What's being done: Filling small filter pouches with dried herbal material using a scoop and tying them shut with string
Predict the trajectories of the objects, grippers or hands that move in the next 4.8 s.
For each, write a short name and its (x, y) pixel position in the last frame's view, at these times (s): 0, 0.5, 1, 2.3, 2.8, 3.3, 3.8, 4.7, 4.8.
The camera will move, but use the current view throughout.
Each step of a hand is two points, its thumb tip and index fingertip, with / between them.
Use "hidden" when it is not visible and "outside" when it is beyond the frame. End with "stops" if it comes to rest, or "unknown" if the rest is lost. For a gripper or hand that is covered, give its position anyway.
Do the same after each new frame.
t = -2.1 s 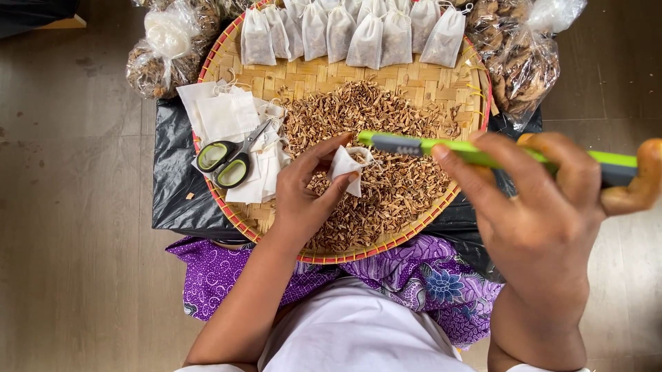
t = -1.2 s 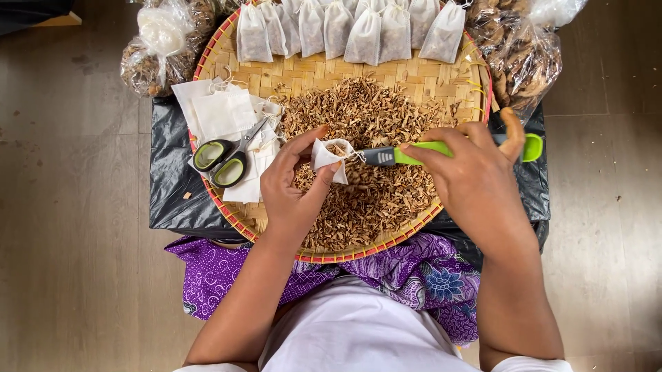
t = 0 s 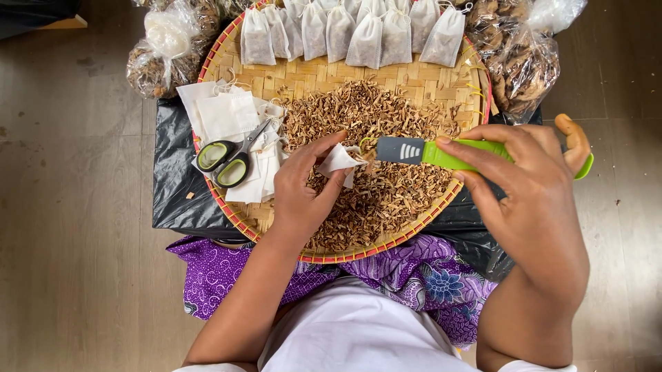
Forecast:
green and gray measuring scoop: (474, 156) (477, 150) (480, 139) (426, 152) stops
white drawstring filter pouch: (342, 161) (339, 162) (337, 161) (341, 164) (343, 164) (354, 166) (326, 155) (343, 160) (321, 149)
left hand: (342, 176)/(340, 135) (345, 172)/(338, 132) (347, 172)/(334, 130) (345, 179)/(341, 137) (352, 180)/(345, 141) (339, 166)/(338, 161) (306, 157)/(301, 151) (321, 163)/(325, 161) (300, 154)/(305, 152)
right hand: (459, 175)/(444, 149) (442, 143)/(425, 144) (449, 130)/(439, 128) (377, 156)/(385, 152) (359, 175)/(362, 163) (375, 177)/(367, 167) (383, 171)/(388, 137) (374, 160)/(376, 142) (390, 162)/(399, 121)

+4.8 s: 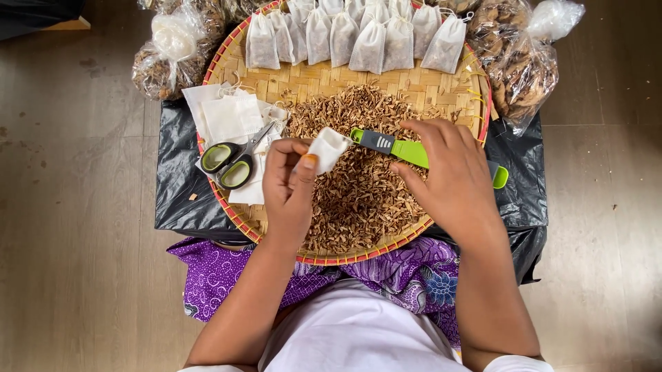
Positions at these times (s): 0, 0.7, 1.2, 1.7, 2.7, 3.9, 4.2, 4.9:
green and gray measuring scoop: (428, 156) (465, 165) (446, 158) (441, 163) (492, 155) (429, 164) (430, 164) (424, 162)
white drawstring filter pouch: (327, 151) (333, 156) (336, 157) (338, 153) (345, 160) (348, 163) (367, 163) (320, 150)
left hand: (306, 156)/(310, 154) (316, 161)/(308, 152) (319, 161)/(309, 152) (321, 159)/(313, 150) (330, 162)/(324, 154) (331, 162)/(324, 154) (349, 173)/(344, 164) (316, 164)/(302, 159)
right hand: (394, 165)/(403, 124) (439, 172)/(425, 149) (423, 172)/(405, 157) (425, 179)/(406, 161) (441, 151)/(426, 143) (378, 175)/(387, 145) (382, 167)/(388, 157) (404, 179)/(398, 140)

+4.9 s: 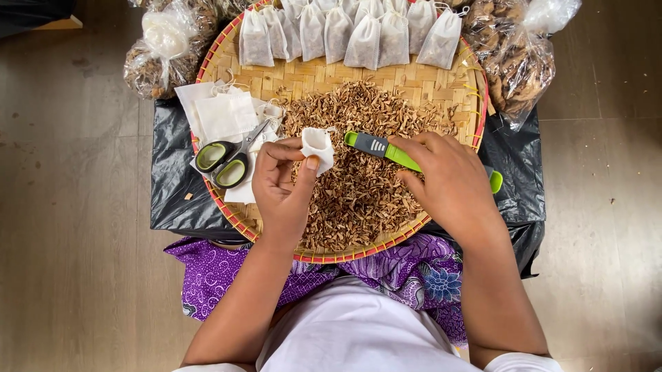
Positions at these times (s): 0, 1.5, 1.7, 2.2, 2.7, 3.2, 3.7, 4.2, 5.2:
green and gray measuring scoop: (422, 160) (440, 157) (460, 171) (481, 160) (448, 157) (466, 160) (482, 159) (490, 159) (432, 169)
white drawstring filter pouch: (318, 149) (336, 154) (337, 155) (337, 154) (339, 152) (354, 157) (356, 157) (355, 158) (347, 152)
left hand: (314, 163)/(299, 158) (331, 168)/(318, 163) (331, 169)/(318, 164) (330, 169)/(317, 164) (331, 167)/(319, 162) (343, 170)/(335, 167) (345, 171)/(337, 167) (346, 170)/(337, 167) (337, 167)/(327, 163)
right hand: (402, 177)/(396, 138) (417, 168)/(404, 138) (445, 185)/(420, 163) (453, 162)/(437, 136) (430, 167)/(415, 138) (445, 178)/(433, 141) (446, 158)/(433, 144) (444, 147)/(423, 148) (412, 182)/(396, 155)

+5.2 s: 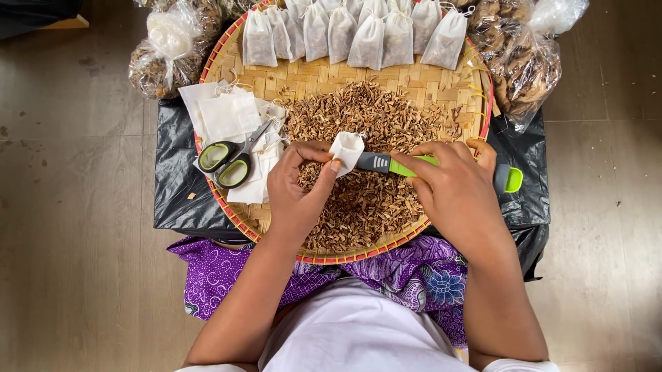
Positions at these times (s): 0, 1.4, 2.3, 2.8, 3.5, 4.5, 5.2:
green and gray measuring scoop: (431, 169) (478, 154) (425, 167) (424, 166) (406, 181) (466, 139) (437, 157)
white drawstring filter pouch: (346, 152) (354, 160) (356, 164) (365, 180) (335, 152) stops
left hand: (337, 167)/(327, 163) (345, 169)/(336, 165) (347, 174)/(339, 167) (357, 185)/(350, 177) (326, 160)/(319, 157) stops
right hand: (412, 183)/(395, 155) (439, 146)/(420, 147) (393, 172)/(393, 135) (379, 181)/(380, 172) (385, 190)/(376, 174) (434, 142)/(424, 124) (422, 173)/(406, 151)

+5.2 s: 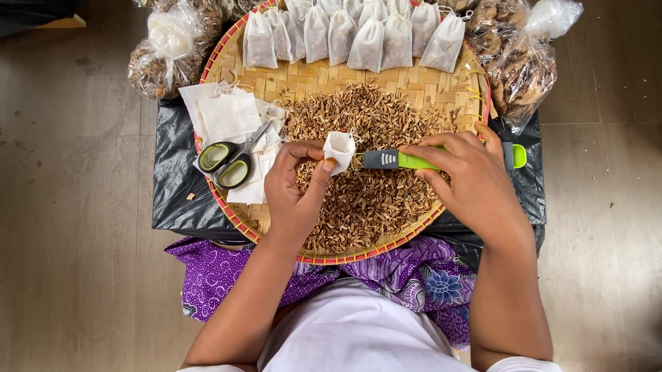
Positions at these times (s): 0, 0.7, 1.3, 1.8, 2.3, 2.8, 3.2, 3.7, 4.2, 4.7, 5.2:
green and gray measuring scoop: (438, 158) (479, 151) (492, 152) (496, 159) (493, 159) (488, 156) (480, 149) (440, 142) (387, 211) (417, 221) (442, 172)
white drawstring filter pouch: (339, 151) (357, 159) (357, 159) (356, 160) (354, 159) (352, 157) (351, 156) (337, 151) stops
left hand: (331, 164)/(321, 157) (345, 171)/(338, 164) (345, 169)/(337, 163) (346, 170)/(338, 164) (344, 168)/(337, 163) (343, 168)/(333, 163) (342, 168)/(332, 163) (328, 165)/(318, 159) (327, 165)/(317, 158) (330, 166)/(318, 160) (332, 165)/(321, 160)
right hand: (423, 174)/(407, 152) (453, 166)/(444, 136) (453, 145)/(437, 144) (458, 138)/(433, 149) (453, 138)/(428, 149) (441, 134)/(429, 150) (436, 129)/(433, 146) (416, 148)/(407, 124) (374, 223)/(357, 204) (406, 221)/(389, 222) (427, 168)/(417, 156)

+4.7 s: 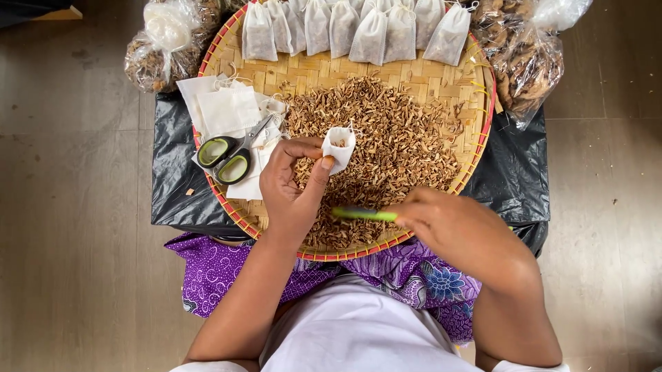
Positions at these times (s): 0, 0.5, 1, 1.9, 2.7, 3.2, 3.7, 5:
green and gray measuring scoop: (419, 218) (444, 168) (453, 185) (439, 165) (470, 159) (478, 154) (483, 148) (452, 154)
white drawstring filter pouch: (338, 149) (340, 148) (341, 148) (345, 149) (355, 152) (355, 151) (354, 152) (346, 147)
left hand: (330, 162)/(318, 156) (332, 162)/(320, 156) (332, 162)/(322, 157) (336, 162)/(325, 157) (345, 165)/(337, 158) (344, 163)/(336, 158) (343, 163)/(337, 156) (337, 161)/(327, 156)
right hand: (407, 218)/(390, 218) (429, 164)/(419, 152) (434, 185)/(422, 169) (418, 174)/(414, 149) (447, 170)/(444, 141) (449, 152)/(442, 132) (447, 134)/(437, 138) (427, 161)/(420, 137)

